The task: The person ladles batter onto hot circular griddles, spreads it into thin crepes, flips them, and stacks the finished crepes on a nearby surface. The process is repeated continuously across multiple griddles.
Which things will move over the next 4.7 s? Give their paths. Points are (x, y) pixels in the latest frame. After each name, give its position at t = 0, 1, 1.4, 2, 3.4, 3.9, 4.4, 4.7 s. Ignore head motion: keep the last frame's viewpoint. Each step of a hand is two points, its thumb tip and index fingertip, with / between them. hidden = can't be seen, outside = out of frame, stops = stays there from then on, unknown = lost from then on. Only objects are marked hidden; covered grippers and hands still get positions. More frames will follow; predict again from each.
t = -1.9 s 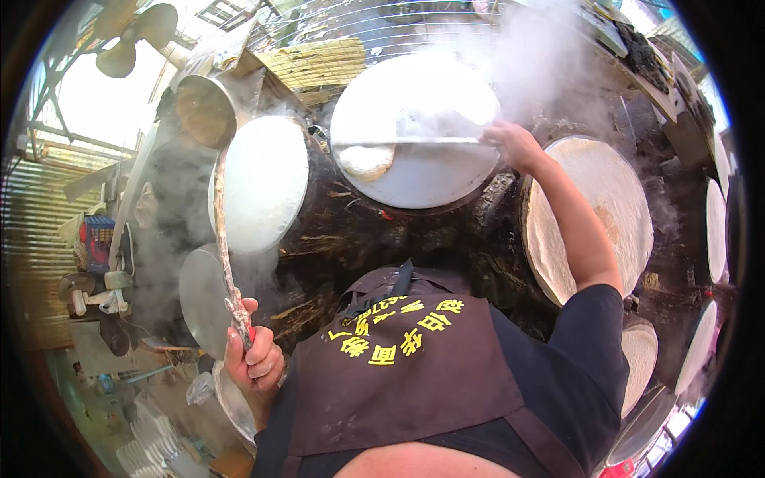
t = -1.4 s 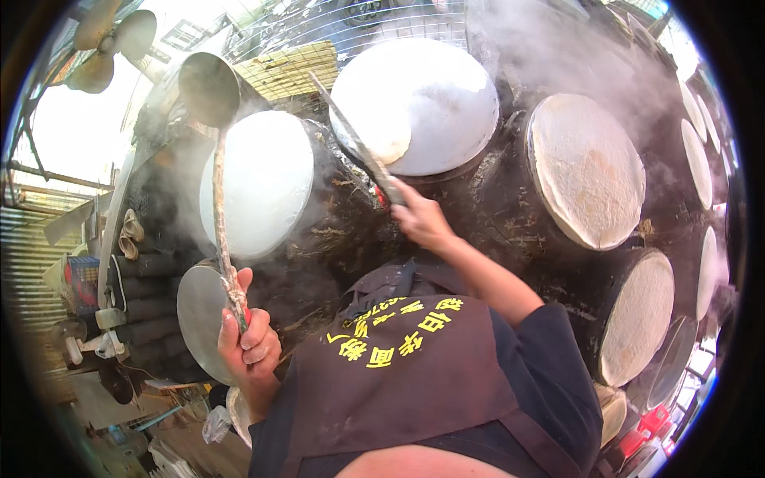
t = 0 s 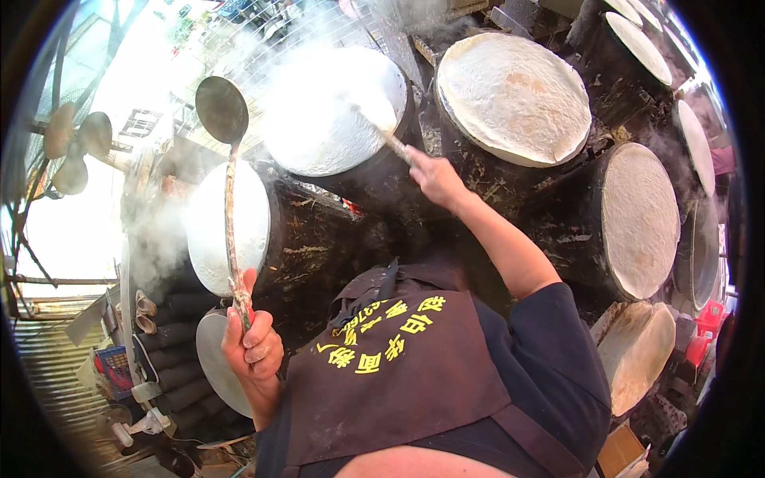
long-handled metal ladle: (229, 191) (260, 171) (265, 163) (264, 181) (307, 135) (269, 187) (299, 277) (325, 304)
wooden spreading stick: (387, 136) (388, 114) (394, 91) (355, 118) (379, 150) (361, 153) (343, 210) (278, 351)
left hand: (227, 310)/(249, 271) (243, 293)/(268, 262) (239, 278)/(269, 252) (242, 293)/(268, 266) (333, 174)/(327, 170) (275, 260)/(286, 232) (289, 343)/(300, 318) (306, 357)/(321, 341)
right hand: (414, 176)/(408, 154) (408, 146)/(406, 120) (403, 121)/(396, 100) (380, 141)/(366, 126) (403, 201)/(396, 173) (406, 187)/(385, 169) (380, 252)/(363, 226) (361, 357)/(328, 349)

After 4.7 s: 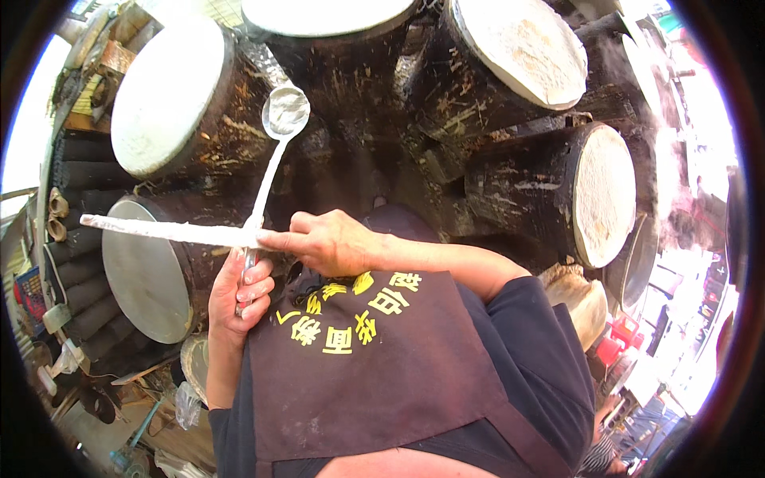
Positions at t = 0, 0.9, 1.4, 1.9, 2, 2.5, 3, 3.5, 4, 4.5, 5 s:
long-handled metal ladle: (268, 177) (293, 112) (310, 112) (287, 140) (281, 139) (377, 166) (513, 211) (534, 225) (518, 247) (489, 245) (500, 235)
wooden spreading stick: (197, 234) (280, 257) (301, 254) (278, 274) (263, 264) (297, 283) (429, 299) (452, 322) (442, 351) (426, 360) (423, 342)
large round crepe: (521, 45) (521, 45) (531, 29) (546, 34) (544, 69) (508, 248) (599, 335) (590, 344) stops
large round crepe: (605, 195) (605, 195) (605, 195) (605, 195) (605, 195) (605, 195) (605, 195) (605, 195) (605, 195) (615, 192) (657, 268)
left hand: (233, 247)/(253, 227) (252, 242)/(264, 205) (270, 241)/(291, 207) (243, 258)/(290, 247) (234, 254)/(274, 238) (282, 267)/(315, 238) (425, 275)/(422, 320) (449, 309)/(454, 337) (454, 347)/(456, 301) (428, 358)/(434, 317) (422, 330)/(441, 301)
right hand: (303, 253)/(264, 236) (517, 113)/(520, 83) (525, 41)/(519, 33) (570, 56)/(566, 38) (581, 97)/(581, 79) (543, 259)/(543, 244) (583, 378)/(588, 374) (556, 363)/(562, 368) (575, 238)/(585, 223) (629, 209)/(633, 201) (671, 315)/(675, 313)

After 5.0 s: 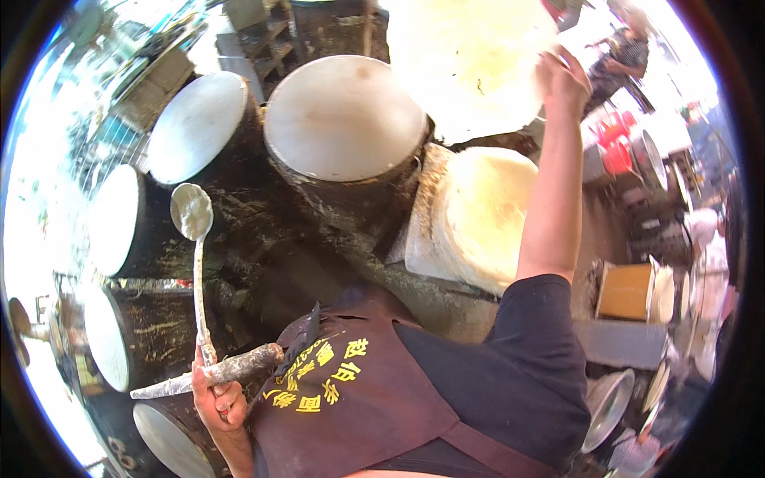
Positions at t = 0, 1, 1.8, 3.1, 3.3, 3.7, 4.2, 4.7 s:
long-handled metal ladle: (198, 275) (214, 300) (219, 366) (249, 347) (253, 348) (257, 346) (230, 348) outside
wooden spreading stick: (213, 374) (234, 390) (252, 421) (268, 386) (272, 389) (275, 387) (262, 406) (204, 464)
large round crepe: (471, 60) (500, 204) (500, 204) hidden hidden hidden hidden hidden
left hand: (189, 365)/(198, 342) (215, 386)/(219, 362) (240, 415)/(240, 400) (260, 385)/(268, 379) (265, 388)/(272, 381) (268, 383)/(277, 380) (256, 393)/(261, 383) outside
right hand: (544, 57)/(549, 48) (566, 248)/(577, 244) (361, 288)/(360, 287) (330, 207)/(333, 203) (301, 211)/(299, 206) (270, 216)/(264, 209) (248, 336)/(251, 334) (237, 428)/(216, 429)

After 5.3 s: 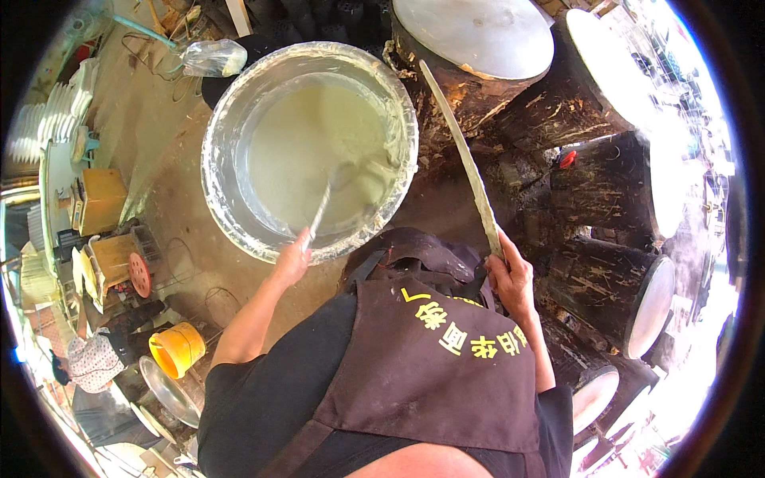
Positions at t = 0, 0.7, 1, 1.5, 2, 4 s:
long-handled metal ladle: (324, 203) (360, 229) (328, 209) (272, 183) (308, 126) (259, 131)
wooden spreading stick: (469, 165) (440, 230) (438, 205) (361, 147) (506, 121) (532, 24)
left hand: (312, 253)/(313, 228) (336, 266)/(350, 256) (311, 313)/(320, 279) (262, 254)/(266, 226) (272, 200)/(286, 173) (257, 188)/(268, 173)
right hand: (491, 263)/(496, 230) (492, 280)/(483, 253) (504, 271)/(495, 243) (437, 224)/(424, 195) (506, 176)/(518, 155) (527, 70)/(526, 51)

